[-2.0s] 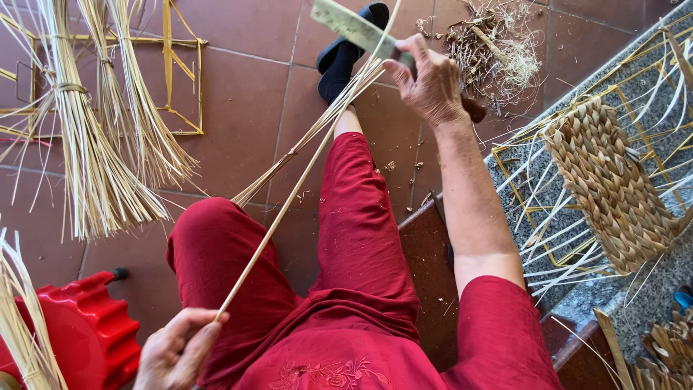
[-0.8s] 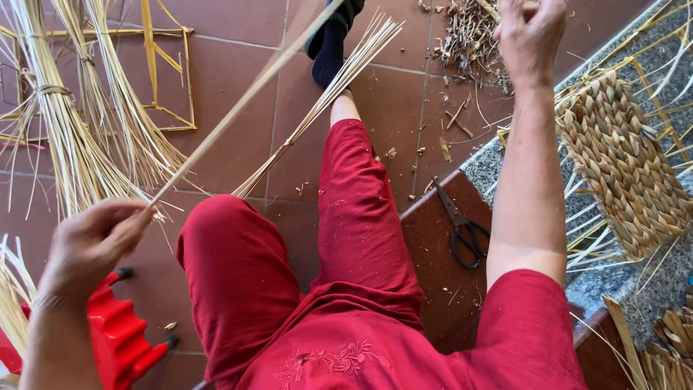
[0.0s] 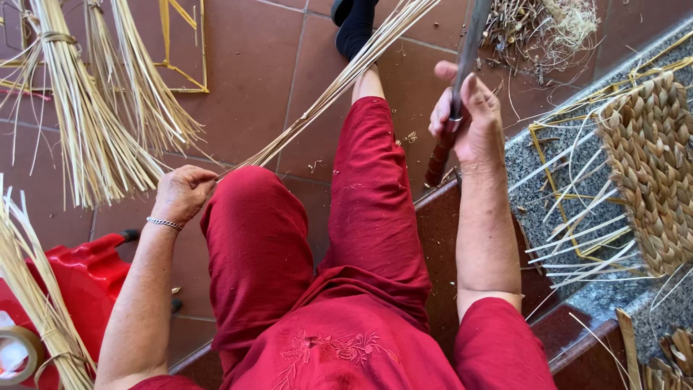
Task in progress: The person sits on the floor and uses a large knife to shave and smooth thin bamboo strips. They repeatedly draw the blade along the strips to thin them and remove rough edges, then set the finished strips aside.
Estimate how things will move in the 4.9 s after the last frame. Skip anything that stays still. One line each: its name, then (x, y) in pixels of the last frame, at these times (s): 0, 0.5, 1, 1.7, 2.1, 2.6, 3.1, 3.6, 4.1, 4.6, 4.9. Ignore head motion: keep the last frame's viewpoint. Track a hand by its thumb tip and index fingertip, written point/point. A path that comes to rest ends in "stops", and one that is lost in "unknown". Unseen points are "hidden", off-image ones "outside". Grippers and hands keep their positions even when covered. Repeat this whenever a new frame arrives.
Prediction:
large knife with wooden handle: (459, 81) (384, 161) (281, 239) (300, 232) (327, 201) (285, 238) (338, 201) (383, 181) (418, 172) (296, 240) (317, 231)
thin bamboo strip: (319, 103) (263, 134) (307, 160) (336, 157) (333, 167) (328, 154) (326, 188) (305, 205) (263, 142) (309, 201) (320, 202)
left hand: (212, 181)/(213, 175) (159, 198)/(158, 195) (224, 244)/(223, 240) (237, 260)/(245, 253) (197, 282)/(206, 272) (242, 259)/(246, 245) (213, 273)/(226, 272) (173, 287)/(187, 284) (182, 258)/(186, 245) (267, 239)/(272, 226) (262, 252)/(272, 246)
right hand: (471, 80)/(444, 75) (388, 150)/(385, 149) (279, 236)/(261, 190) (306, 227)/(300, 203) (334, 198)/(329, 170) (295, 234)/(290, 205) (345, 201)/(344, 175) (386, 178)/(386, 155) (426, 167)/(418, 141) (301, 238)/(293, 215) (323, 227)/(319, 207)

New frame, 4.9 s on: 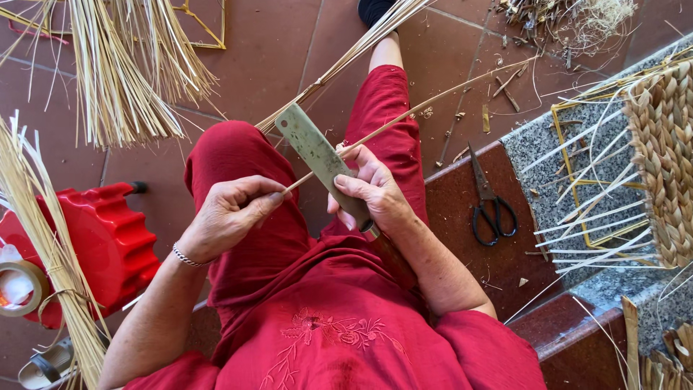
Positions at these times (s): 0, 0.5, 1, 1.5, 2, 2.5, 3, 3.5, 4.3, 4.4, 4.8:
large knife with wooden handle: (336, 182) (380, 151) (426, 130) (442, 144) (354, 209) (338, 172) (360, 171) (325, 190) (314, 196) (318, 195) (338, 188)
thin bamboo strip: (341, 153) (324, 170) (322, 170) (132, 211) (35, 111) (298, 152) (316, 167) (346, 165) (282, 200) (277, 201) (292, 203)
left hand: (278, 197)/(289, 194) (240, 220)/(253, 216) (209, 233)/(220, 223) (68, 155)/(69, 154) outside (271, 180)/(290, 176) (294, 185)/(293, 178) (299, 194)/(305, 188) (293, 202)/(300, 190) (299, 198)/(306, 189) (289, 209)/(294, 203)
right hand: (342, 177)/(339, 158) (389, 148)/(389, 131) (437, 123)/(436, 114) (453, 140)/(440, 108) (369, 213)/(338, 172) (351, 171)/(339, 131) (366, 174)/(355, 136) (339, 189)/(330, 173) (330, 193)/(320, 181) (330, 192)/(319, 182) (351, 185)/(335, 171)

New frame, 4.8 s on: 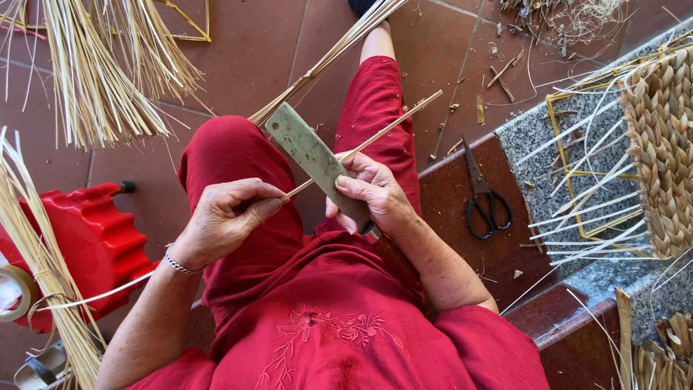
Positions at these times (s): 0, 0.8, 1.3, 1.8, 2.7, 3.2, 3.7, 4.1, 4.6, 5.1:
large knife with wooden handle: (330, 182) (322, 184) (326, 190) (417, 137) (333, 190) (385, 156) (343, 199) (340, 195) (396, 180) (443, 189)
thin bamboo strip: (284, 198) (262, 214) (255, 222) (217, 232) (223, 242) (223, 245) (256, 237) (256, 239) (216, 235) (213, 200)
left hand: (280, 204)/(285, 199) (288, 201)/(292, 191) (292, 206)/(299, 199) (261, 214)/(268, 208) (300, 204)/(307, 192) (297, 207)/(305, 197) (302, 191)/(316, 193) (302, 193)/(317, 195) (291, 198)/(298, 183) (322, 185)/(331, 171)
right hand: (343, 179)/(326, 164) (336, 183)/(322, 164) (342, 184)/(334, 171) (415, 133)/(405, 127) (345, 190)/(338, 173) (398, 158)/(394, 141) (357, 197)/(346, 149) (354, 193)/(349, 153) (410, 191)/(408, 142) (455, 189)/(433, 153)

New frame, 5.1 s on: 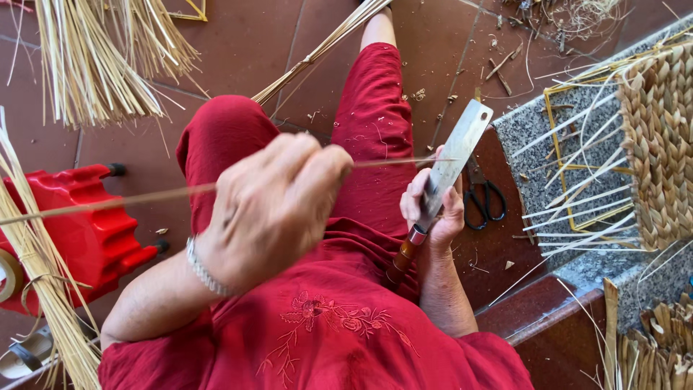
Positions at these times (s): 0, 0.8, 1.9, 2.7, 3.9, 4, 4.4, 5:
large knife with wooden handle: (442, 184) (377, 174) (357, 180) (352, 187) (353, 199) (352, 197) (350, 203) (344, 206)
thin bamboo strip: (206, 188) (167, 197) (137, 188) (135, 186) (138, 178) (139, 178) (139, 177) (144, 183)
left hand: (322, 176)/(333, 162) (294, 168)/(292, 166) (317, 194)/(317, 183) (315, 203)/(315, 192) (317, 212)/(316, 202) (318, 212)/(317, 203) (321, 213)/(316, 204) (323, 219)/(315, 210)
right hand: (455, 185)/(434, 147) (398, 174)/(354, 147) (386, 201)/(336, 176) (380, 210)/(327, 196) (380, 222)/(330, 201) (380, 222)/(331, 200) (376, 231)/(332, 202) (372, 226)/(332, 196)

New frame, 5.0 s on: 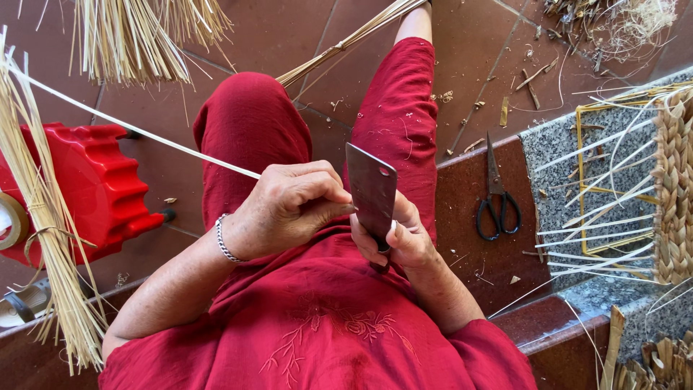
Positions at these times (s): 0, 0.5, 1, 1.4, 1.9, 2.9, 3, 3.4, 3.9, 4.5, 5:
large knife with wooden handle: (372, 200) (416, 189) (411, 192) (424, 187) (413, 188) (424, 179) (496, 167) (553, 138) (446, 91) (411, 104) (399, 108)
thin bamboo strip: (179, 147) (190, 166) (251, 176) (244, 172) (255, 181) (307, 165) (367, 172) (370, 87) (562, 5) (487, 78) (447, 60)
left hand: (351, 210)/(344, 200) (344, 203)/(346, 191) (364, 211)/(368, 199) (350, 202)/(354, 189) (361, 202)/(363, 195) (375, 197)/(380, 177) (370, 192)/(374, 166) (395, 161)/(406, 188) (323, 88)/(372, 101) (316, 102)/(327, 60) (328, 128)/(335, 118)
right hand: (399, 225)/(361, 189) (431, 214)/(360, 184) (426, 225)/(370, 175) (440, 214)/(366, 170) (425, 211)/(362, 180) (441, 212)/(377, 165) (484, 211)/(415, 149) (533, 187)/(512, 89) (444, 128)/(492, 44) (388, 122)/(429, 41) (394, 130)/(436, 71)

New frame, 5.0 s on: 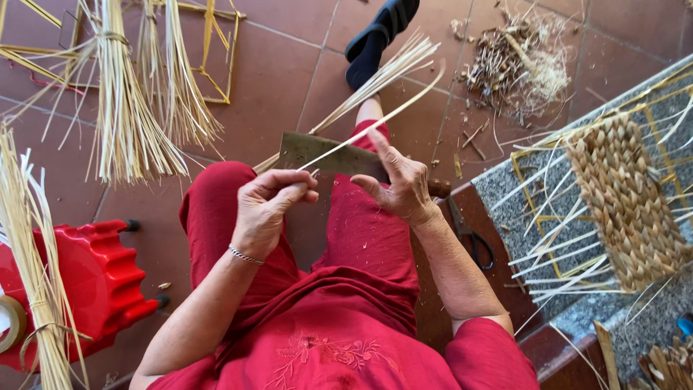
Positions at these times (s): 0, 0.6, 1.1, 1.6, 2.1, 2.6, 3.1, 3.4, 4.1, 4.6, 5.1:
large knife with wooden handle: (352, 161) (370, 218) (369, 219) (385, 203) (394, 178) (397, 159) (420, 135) (446, 111) (484, 113) (423, 124) (374, 141)
thin bamboo strip: (379, 122) (369, 161) (372, 165) (392, 161) (391, 162) (376, 170) (366, 177) (335, 187) (260, 86) (264, 72) (271, 108)
left hand: (300, 185)/(305, 177) (331, 234)/(337, 234) (336, 228)/(347, 235) (341, 235)/(347, 239) (325, 246)/(331, 247) (288, 275)/(297, 270) (230, 299)/(241, 290) (167, 302)/(176, 289) (180, 145)/(182, 139) (234, 142)/(238, 140) (243, 172)/(237, 163)
right hand: (353, 179)/(373, 131) (367, 235)/(371, 202) (371, 239)/(369, 205) (379, 222)/(382, 193) (392, 194)/(396, 166) (399, 174)/(406, 148) (425, 152)/(433, 131) (447, 132)/(458, 110) (488, 104)/(482, 91) (433, 125)/(416, 118) (384, 141)/(356, 142)

